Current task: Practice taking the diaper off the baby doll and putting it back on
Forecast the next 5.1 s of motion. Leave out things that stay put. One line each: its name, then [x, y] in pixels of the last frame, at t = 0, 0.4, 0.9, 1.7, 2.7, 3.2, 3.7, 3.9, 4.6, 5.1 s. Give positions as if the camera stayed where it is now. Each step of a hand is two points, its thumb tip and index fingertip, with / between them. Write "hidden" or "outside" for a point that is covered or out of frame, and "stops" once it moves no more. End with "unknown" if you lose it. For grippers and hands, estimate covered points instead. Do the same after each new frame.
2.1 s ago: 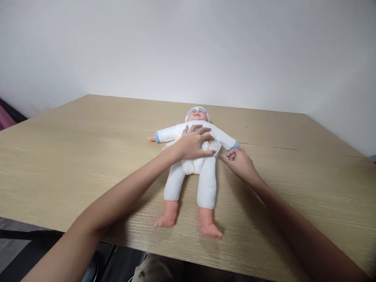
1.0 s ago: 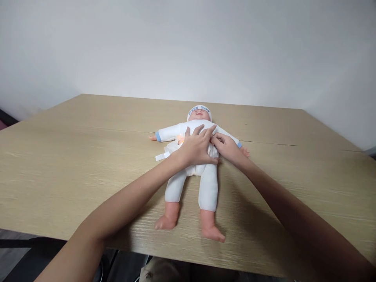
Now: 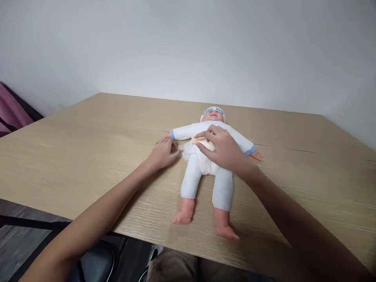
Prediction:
baby doll in white outfit and blue hat: [211, 147] [211, 147] [211, 147] [211, 147] [211, 147] [211, 147] [211, 147] [211, 147] [212, 143] [242, 181]
white disposable diaper: [206, 159] [204, 163] [207, 157] [206, 155] [211, 154] [211, 154] [210, 155] [210, 156] [212, 156] [252, 197]
left hand: [181, 150]/[175, 149] [181, 143]/[171, 150] [200, 128]/[199, 135] [197, 143]/[196, 142] [206, 170]/[202, 169] [204, 167]/[195, 161] [207, 166]/[205, 162] [206, 163]/[206, 158] [189, 143]/[184, 131] [198, 173]/[184, 166]
right hand: [200, 142]/[197, 140] [193, 147]/[192, 144] [199, 136]/[196, 127] [212, 151]/[211, 150] [215, 176]/[216, 173] [217, 170]/[225, 164] [215, 173]/[217, 173] [217, 170]/[220, 172] [241, 144]/[246, 135] [252, 156]/[244, 149]

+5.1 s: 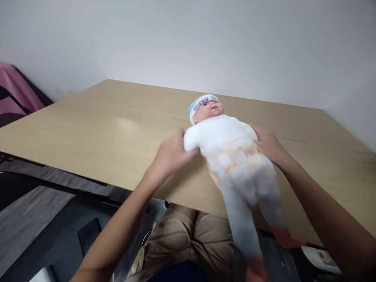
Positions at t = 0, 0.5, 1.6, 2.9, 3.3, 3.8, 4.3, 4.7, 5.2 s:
baby doll in white outfit and blue hat: [234, 157] outside outside stops
white disposable diaper: [242, 172] outside outside stops
left hand: [198, 149]/[187, 143] outside outside [93, 228]/[76, 230] stops
right hand: [246, 139]/[240, 133] [248, 275]/[232, 247] [194, 249]/[190, 234] stops

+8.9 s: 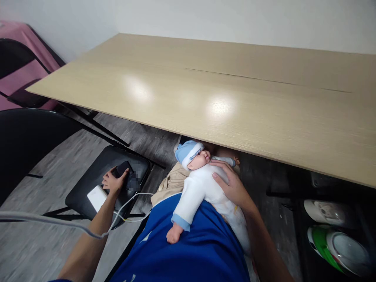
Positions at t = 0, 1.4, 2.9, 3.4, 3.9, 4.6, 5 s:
baby doll in white outfit and blue hat: [217, 193] [219, 193] [218, 189] [215, 189] [209, 195] [207, 212] [245, 201]
white disposable diaper: [234, 214] [234, 214] hidden hidden [233, 182] [231, 171] [231, 171]
left hand: [127, 169]/[115, 169] [223, 204]/[217, 187] [248, 205]/[252, 201] [261, 217]/[264, 202] [247, 233]/[252, 214] [171, 207]/[164, 192] [185, 171]/[190, 152]
right hand: [213, 173]/[210, 165] [234, 184]/[228, 179] unknown

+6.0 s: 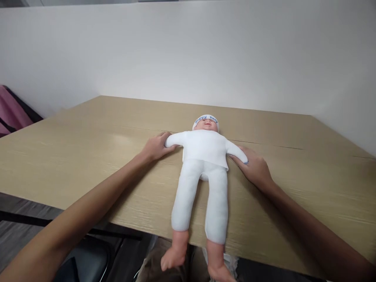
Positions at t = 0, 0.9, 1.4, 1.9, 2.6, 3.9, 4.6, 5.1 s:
baby doll in white outfit and blue hat: [204, 158] [207, 132] [204, 131] stops
left hand: [177, 145]/[172, 139] [187, 129]/[180, 117] unknown
right hand: [232, 154]/[232, 148] [227, 134]/[233, 123] unknown

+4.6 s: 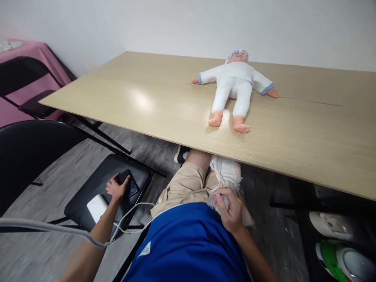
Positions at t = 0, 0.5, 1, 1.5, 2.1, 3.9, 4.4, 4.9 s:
white disposable diaper: [226, 184] [226, 184] [226, 184] [226, 184] [226, 184] [226, 191] [229, 191] [240, 183]
right hand: [218, 194]/[213, 194] [218, 194]/[213, 194] [217, 193]/[212, 194] [217, 193]/[212, 194] [207, 209]/[201, 212] [231, 188]/[233, 193] unknown

